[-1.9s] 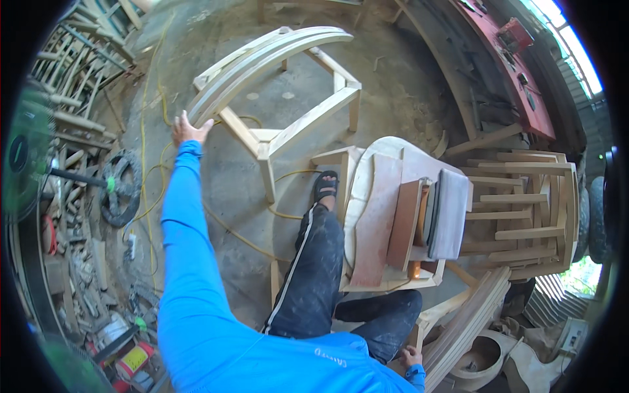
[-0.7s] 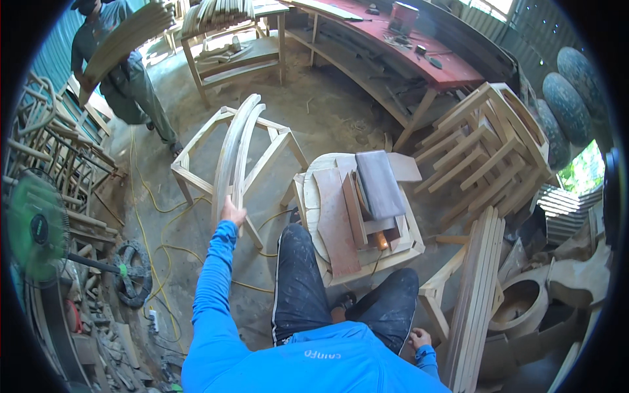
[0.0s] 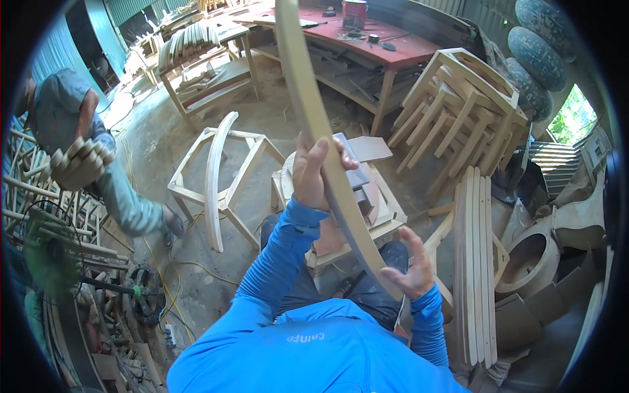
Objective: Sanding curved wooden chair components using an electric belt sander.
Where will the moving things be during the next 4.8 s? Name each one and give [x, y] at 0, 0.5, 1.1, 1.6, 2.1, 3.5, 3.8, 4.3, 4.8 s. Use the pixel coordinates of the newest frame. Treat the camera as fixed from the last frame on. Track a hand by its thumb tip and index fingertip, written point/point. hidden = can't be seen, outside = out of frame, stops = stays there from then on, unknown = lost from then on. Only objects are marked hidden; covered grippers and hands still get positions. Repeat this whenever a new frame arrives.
curved wooden chair rail: [324, 152] [395, 179] [387, 215] [386, 215] [374, 226] [363, 243] [371, 256] [358, 217] [371, 249]
left hand: [327, 147]/[337, 146] [366, 137]/[386, 139] [382, 195]/[378, 182] [369, 190]/[374, 186] [365, 190]/[352, 167] [332, 154]/[324, 134] [345, 185]/[337, 161] [321, 131]/[314, 114] [350, 197]/[341, 170]
right hand: [386, 262]/[405, 229] [423, 309]/[412, 287] [408, 321]/[412, 303] [414, 326]/[407, 312] [410, 317]/[421, 295] [398, 311]/[407, 283] [412, 334]/[419, 310] [398, 274]/[400, 246] [410, 319]/[413, 294]

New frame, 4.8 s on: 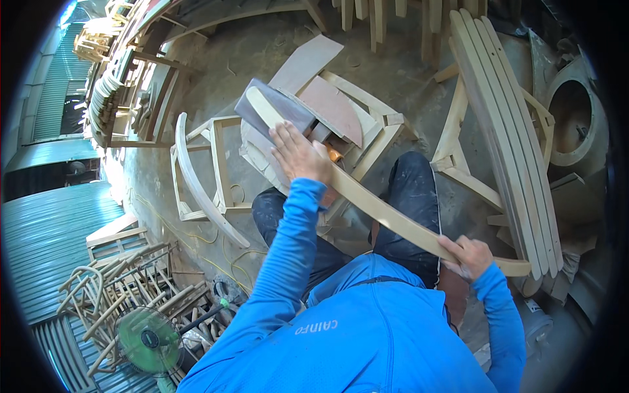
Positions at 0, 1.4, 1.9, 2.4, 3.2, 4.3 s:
curved wooden chair rail: [364, 199] [341, 177] [287, 129] [295, 133] [258, 100] [253, 100]
left hand: [314, 142]/[283, 121] [315, 140]/[284, 121] [257, 84]/[238, 72] [291, 108]/[262, 95] [251, 73]/[230, 66] [242, 73]/[222, 70]
right hand: [445, 262]/[438, 235] [423, 245]/[407, 217] [404, 216]/[389, 190] [386, 204]/[374, 177] [322, 158]/[303, 142] [319, 146]/[298, 131]

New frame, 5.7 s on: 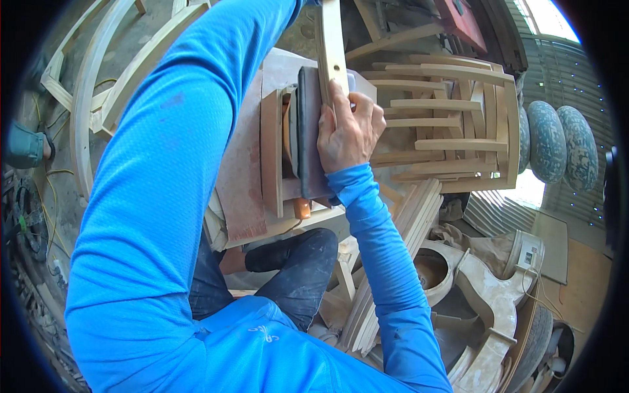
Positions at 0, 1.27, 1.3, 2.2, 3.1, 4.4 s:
curved wooden chair rail: [329, 25] [327, 181] [329, 189] [312, 216] [326, 113] [313, 216]
left hand: outside [341, 141]/[347, 102] [340, 150]/[347, 111] [334, 112]/[340, 70] outside [329, 86]/[332, 45]
right hand: [329, 115]/[337, 85] [329, 280]/[348, 257] [331, 285]/[348, 264] [338, 331]/[347, 317] [349, 265]/[367, 250] [355, 323]/[359, 315]

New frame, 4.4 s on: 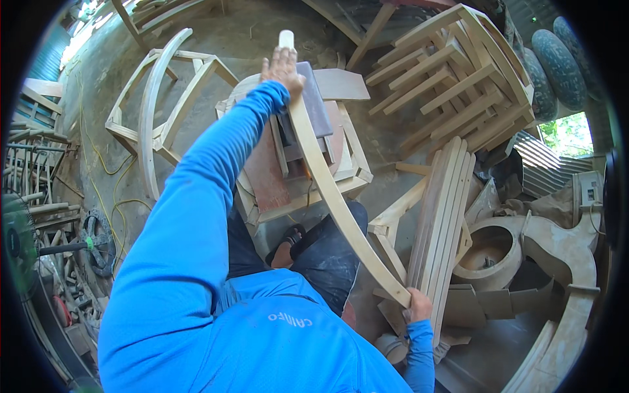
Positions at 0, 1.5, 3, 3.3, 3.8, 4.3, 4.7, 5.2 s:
curved wooden chair rail: [319, 172] [308, 80] [400, 207] [348, 219] [343, 240] [333, 252] [319, 244] [311, 239]
left hand: [301, 76]/[291, 51] [299, 38]/[289, 20] [357, 191]/[391, 171] [347, 220]/[373, 220] [309, 118]/[299, 83] [297, 114]/[273, 76] [272, 98]/[233, 77] [249, 97]/[255, 90]
right hand: [406, 304]/[408, 292] [360, 184]/[369, 169] [430, 289]/[470, 293] [395, 301]/[411, 286] [375, 309]/[387, 302] [369, 307]/[383, 301] [365, 304]/[378, 297] [354, 304]/[368, 294]

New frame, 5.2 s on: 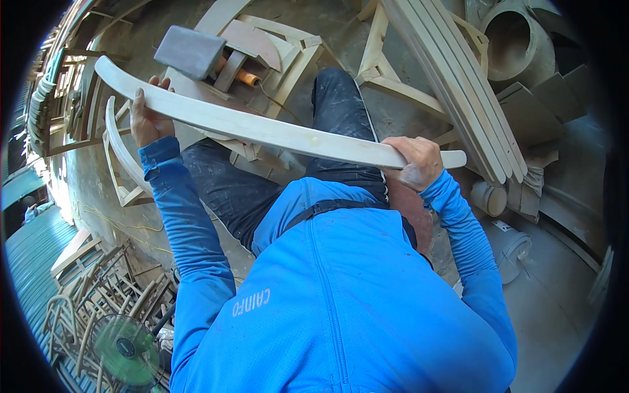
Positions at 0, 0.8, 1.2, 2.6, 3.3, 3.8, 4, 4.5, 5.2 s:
curved wooden chair rail: [270, 132] [261, 80] [213, 53] [225, 55] [251, 11] [279, 72] [230, 56] [204, 43] [285, 103]
left hand: [139, 94]/[146, 85] [228, 51]/[195, 44] [198, 38]/[172, 40] [227, 46]/[194, 44] [215, 29]/[177, 37] [249, 47]/[215, 37] [197, 38]/[173, 37] [180, 46]/[150, 53] [215, 58]/[186, 53]
right hand: [383, 166]/[385, 144] [325, 108]/[317, 93] [262, 73]/[264, 62] [303, 92]/[299, 77] [379, 132]/[381, 120] [377, 146]/[383, 139] [319, 106]/[329, 98] [294, 77]/[299, 62] [411, 163]/[405, 138]

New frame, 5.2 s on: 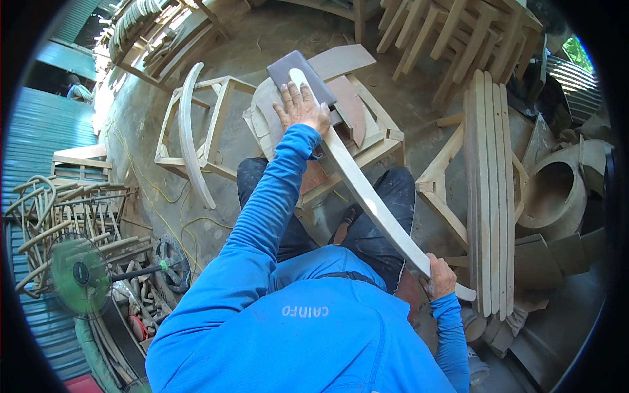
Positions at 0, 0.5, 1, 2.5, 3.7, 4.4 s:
curved wooden chair rail: [356, 182] [336, 159] [344, 180] [319, 108] [311, 102] [333, 149]
left hand: [321, 107]/[298, 84] [290, 69]/[273, 52] [312, 91]/[297, 67] [291, 55]/[277, 39] [291, 51]/[278, 33] [318, 102]/[300, 77]
right hand: [422, 274]/[429, 254] [395, 243]/[400, 210] [405, 277]/[412, 248] [345, 150]/[338, 122] [338, 151]/[330, 118] [384, 240]/[382, 207]

